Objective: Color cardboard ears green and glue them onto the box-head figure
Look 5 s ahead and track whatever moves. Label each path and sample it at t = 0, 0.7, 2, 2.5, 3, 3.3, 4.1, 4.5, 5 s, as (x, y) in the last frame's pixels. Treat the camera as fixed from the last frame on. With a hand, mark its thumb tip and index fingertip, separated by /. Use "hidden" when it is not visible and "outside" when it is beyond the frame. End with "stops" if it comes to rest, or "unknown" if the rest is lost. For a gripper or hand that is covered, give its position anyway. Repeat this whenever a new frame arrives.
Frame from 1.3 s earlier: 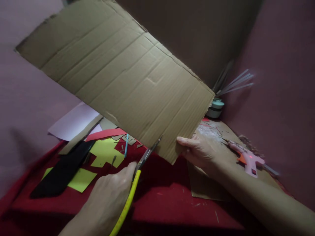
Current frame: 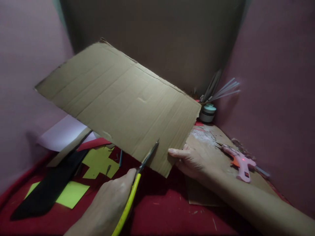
large brown cardboard sheet: (121, 105) (123, 106) (131, 108) (131, 115) (135, 113) (135, 112) (133, 113) (135, 107) (143, 122)
scissors with yellow and red handles: (139, 174) (141, 174) (145, 173) (146, 174) (149, 168) (152, 164) (152, 164) (154, 160) (155, 156)
left hand: (128, 186)/(135, 186) (131, 189)/(137, 187) (128, 182)/(138, 180) (140, 184)/(144, 185) unknown
right hand: (170, 152)/(166, 138) (171, 152)/(166, 138) (178, 138)/(176, 128) (178, 136)/(177, 126) (179, 137)/(178, 126) (179, 135)/(177, 127) (180, 134)/(178, 126) (183, 133)/(180, 124) (179, 138)/(177, 128)

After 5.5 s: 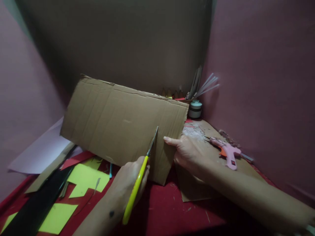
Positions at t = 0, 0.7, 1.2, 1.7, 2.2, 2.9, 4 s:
large brown cardboard sheet: (123, 128) (119, 131) (128, 134) (126, 135) (125, 134) (124, 136) (123, 130)
scissors with yellow and red handles: (146, 159) (145, 160) (143, 160) (147, 150) (148, 151) (147, 152) (151, 138)
left hand: (151, 167)/(147, 173) (148, 168)/(151, 170) (148, 171)/(148, 177) (147, 169)/(149, 173) (153, 154)/(150, 164) (149, 163)/(151, 166) (159, 151)/(157, 151)
right hand: (165, 139)/(163, 130) (163, 140)/(162, 128) (163, 142)/(162, 130) (162, 144)/(158, 140) (162, 143)/(159, 134) (168, 127)/(168, 122) (170, 127)/(168, 122)

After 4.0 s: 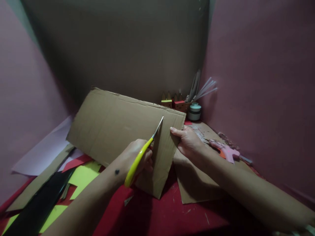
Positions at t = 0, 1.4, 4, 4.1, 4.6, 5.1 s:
large brown cardboard sheet: (123, 132) (128, 135) (126, 126) (127, 124) (115, 157) (115, 157)
scissors with yellow and red handles: (151, 140) (152, 142) (158, 125) (158, 120) (152, 128) (160, 167)
narrow brown cardboard strip: hidden hidden hidden hidden (166, 150) (180, 163)
left hand: (159, 153)/(157, 153) (157, 151)/(154, 149) (162, 132)/(159, 131) (163, 131)/(160, 129) (157, 134)/(155, 132) (161, 179)/(158, 171)
right hand: (169, 129)/(168, 124) (169, 129)/(170, 125) (170, 112)/(167, 113) (169, 112)/(167, 112) (177, 114)/(174, 113) (183, 122)/(177, 123)

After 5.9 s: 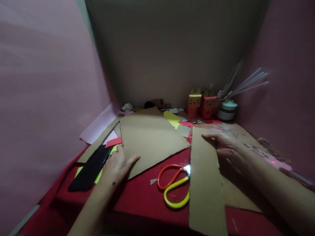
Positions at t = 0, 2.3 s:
large brown cardboard sheet: (150, 139) (90, 101)
left hand: (134, 154)/(128, 149) (115, 110)/(111, 105)

